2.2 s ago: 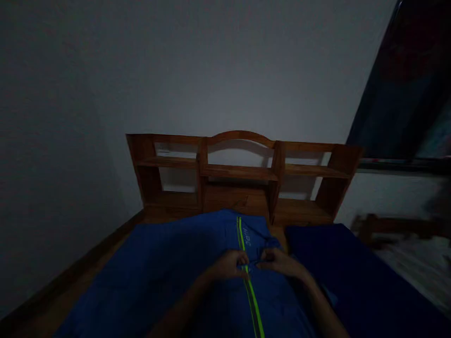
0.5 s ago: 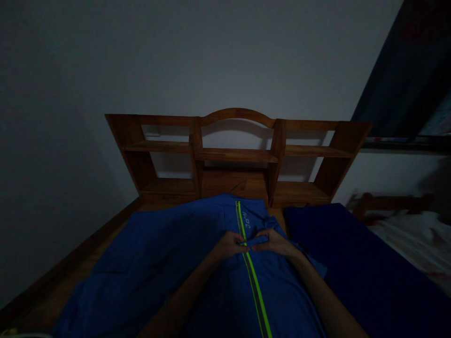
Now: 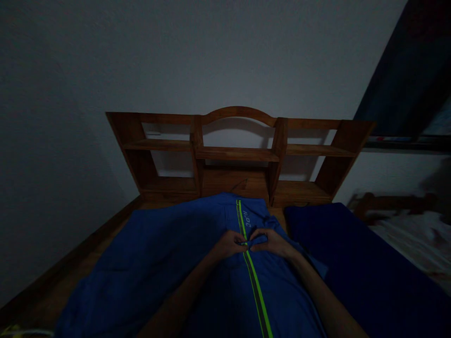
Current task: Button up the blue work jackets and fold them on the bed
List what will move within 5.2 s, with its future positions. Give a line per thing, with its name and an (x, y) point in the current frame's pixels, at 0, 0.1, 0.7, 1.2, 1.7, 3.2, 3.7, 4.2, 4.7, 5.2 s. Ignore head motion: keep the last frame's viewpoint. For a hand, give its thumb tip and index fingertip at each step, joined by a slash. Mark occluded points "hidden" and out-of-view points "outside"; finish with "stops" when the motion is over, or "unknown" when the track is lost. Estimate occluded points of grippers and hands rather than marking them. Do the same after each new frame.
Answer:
lighter blue work jacket with thin neon stripe: (208, 265) (208, 265) (209, 263) (206, 269) (208, 280) (222, 254) (221, 257) stops
left hand: (248, 249)/(247, 248) (248, 249)/(247, 248) (249, 247)/(249, 245) (228, 261)/(229, 243) (194, 258)/(185, 257) (245, 238)/(245, 232) (244, 234)/(242, 237) (243, 237)/(242, 239) (244, 234)/(244, 234) (243, 232)/(245, 231)
right hand: (254, 251)/(251, 240) (253, 251)/(250, 242) (253, 249)/(251, 240) (264, 244)/(266, 241) (302, 241)/(300, 240) (252, 231)/(252, 230) (250, 230)/(250, 229) (249, 238)/(248, 232) (249, 235)/(249, 230) (249, 235)/(249, 230)

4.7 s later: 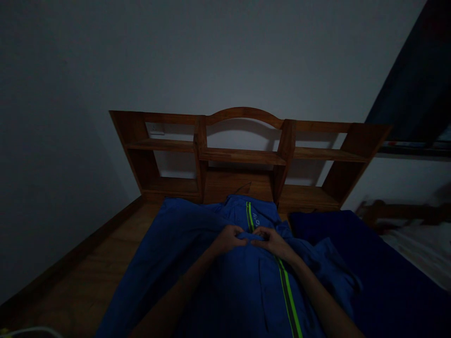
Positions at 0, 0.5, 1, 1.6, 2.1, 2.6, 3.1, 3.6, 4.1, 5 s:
left hand: (248, 241)/(247, 241) (246, 239)/(248, 238) (246, 230)/(246, 238) (235, 231)/(229, 235) (232, 240)/(232, 243) (229, 236)/(232, 237) (230, 238)/(232, 241) (231, 241)/(232, 241) (231, 238)/(232, 239) (219, 226)/(214, 230)
right hand: (253, 243)/(252, 237) (252, 242)/(253, 237) (253, 236)/(251, 234) (273, 232)/(271, 227) (242, 237)/(241, 233) (237, 238)/(237, 236) (237, 238)/(237, 237) (237, 239)/(238, 239) (236, 242)/(237, 239) (239, 234)/(240, 238)

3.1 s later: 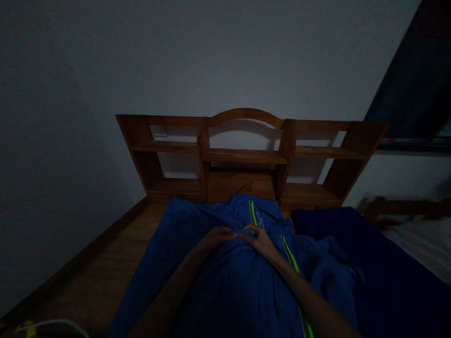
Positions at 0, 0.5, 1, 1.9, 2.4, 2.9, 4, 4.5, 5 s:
lighter blue work jacket with thin neon stripe: (229, 266) (229, 267) (229, 267) (230, 266) (232, 271) (232, 274) stops
left hand: (234, 235)/(237, 238) (236, 238)/(237, 238) (235, 235)/(236, 236) (224, 223)/(219, 227) (212, 243)/(206, 235) (213, 244)/(208, 235) (212, 242)/(212, 238) stops
right hand: (241, 235)/(241, 234) (242, 235)/(242, 236) (241, 238)/(242, 236) (243, 231)/(244, 235) (245, 229)/(247, 228) (218, 238)/(218, 226) (219, 239)/(215, 236) stops

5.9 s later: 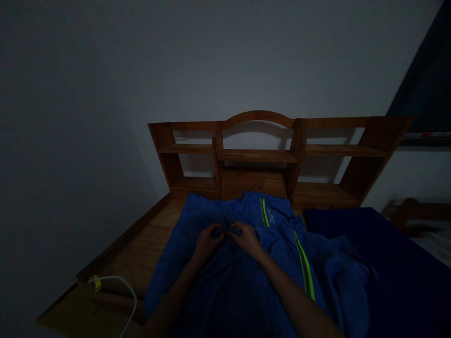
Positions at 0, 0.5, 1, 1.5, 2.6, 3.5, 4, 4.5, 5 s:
left hand: (224, 233)/(224, 229) (223, 234)/(224, 228) (223, 233)/(224, 228) (225, 232)/(225, 229) (225, 231)/(225, 227) (203, 248)/(199, 245) (199, 250)/(197, 248) (212, 244)/(212, 239) (222, 245)/(221, 243)
right hand: (230, 232)/(230, 229) (229, 234)/(228, 231) (229, 234)/(228, 231) (229, 231)/(229, 228) (231, 230)/(228, 226) (231, 230)/(227, 229) (231, 231)/(227, 230) (223, 239)/(220, 228) (222, 242)/(223, 234)

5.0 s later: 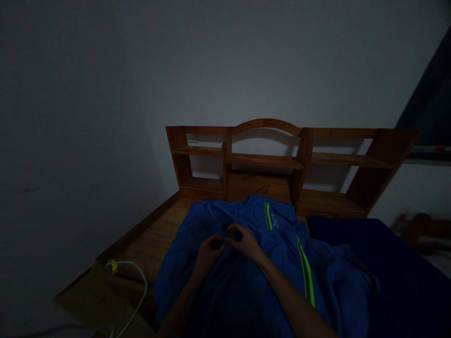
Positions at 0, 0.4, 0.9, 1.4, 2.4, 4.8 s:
lighter blue work jacket with thin neon stripe: (248, 268) (248, 269) (249, 268) (249, 268) (249, 268) (181, 204)
left hand: (226, 243)/(225, 242) (226, 243)/(227, 242) (225, 242)/(226, 243) (224, 241)/(224, 242) (222, 240)/(221, 239) (197, 215)/(192, 204)
right hand: (227, 240)/(228, 232) (230, 238)/(228, 235) (230, 243)/(229, 242) (231, 242)/(230, 241) (229, 241)/(227, 243) (307, 247)/(302, 250)

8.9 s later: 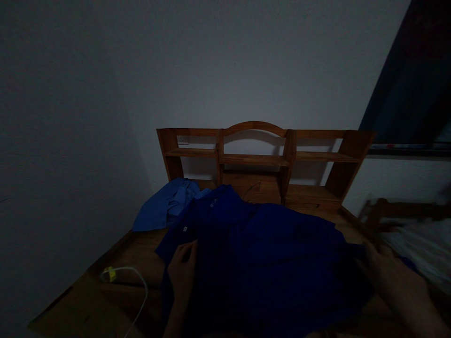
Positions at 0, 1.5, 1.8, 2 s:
right hand: (356, 254)/(360, 244) (245, 197)/(245, 192) (232, 232)/(231, 226) (225, 246)/(223, 236)

